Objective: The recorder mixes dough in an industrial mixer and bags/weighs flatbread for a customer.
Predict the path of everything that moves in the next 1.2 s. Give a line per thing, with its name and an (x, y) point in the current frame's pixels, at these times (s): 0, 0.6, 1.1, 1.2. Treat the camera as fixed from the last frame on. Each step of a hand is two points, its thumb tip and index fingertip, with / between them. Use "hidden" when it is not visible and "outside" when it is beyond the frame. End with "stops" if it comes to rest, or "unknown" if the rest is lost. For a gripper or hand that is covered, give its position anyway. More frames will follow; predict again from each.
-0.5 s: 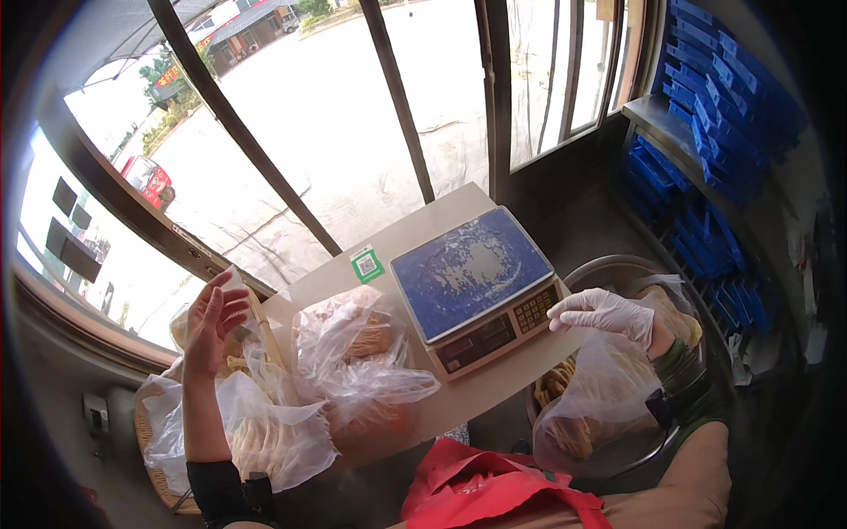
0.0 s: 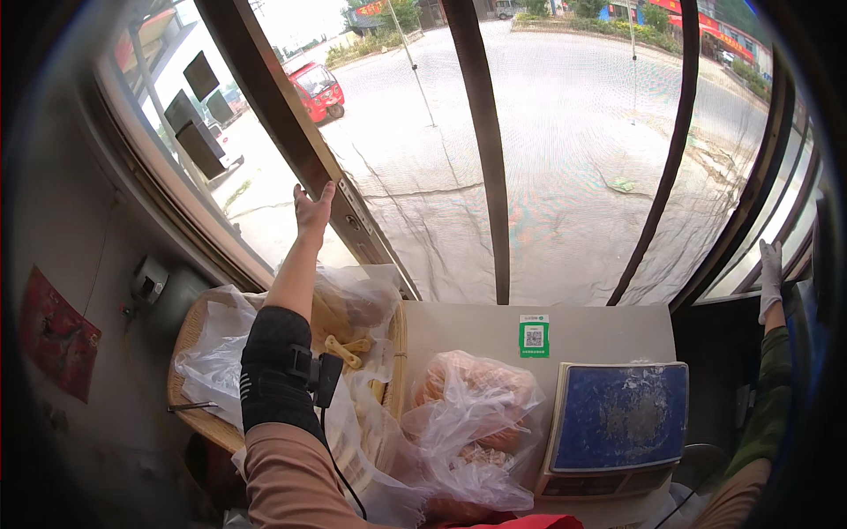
brown-framed sliding glass door: (314, 165) (355, 158) (486, 190) (491, 191)
brown-framed sliding glass door: (754, 214) (730, 209) (706, 209) (704, 215)
left hand: (325, 187)/(292, 190) (305, 187)/(276, 202) (413, 182)/(353, 179) (418, 185)/(359, 179)
right hand: (757, 245)/(765, 241) (727, 215)/(734, 212) (702, 216)/(707, 208) (700, 220)/(703, 212)

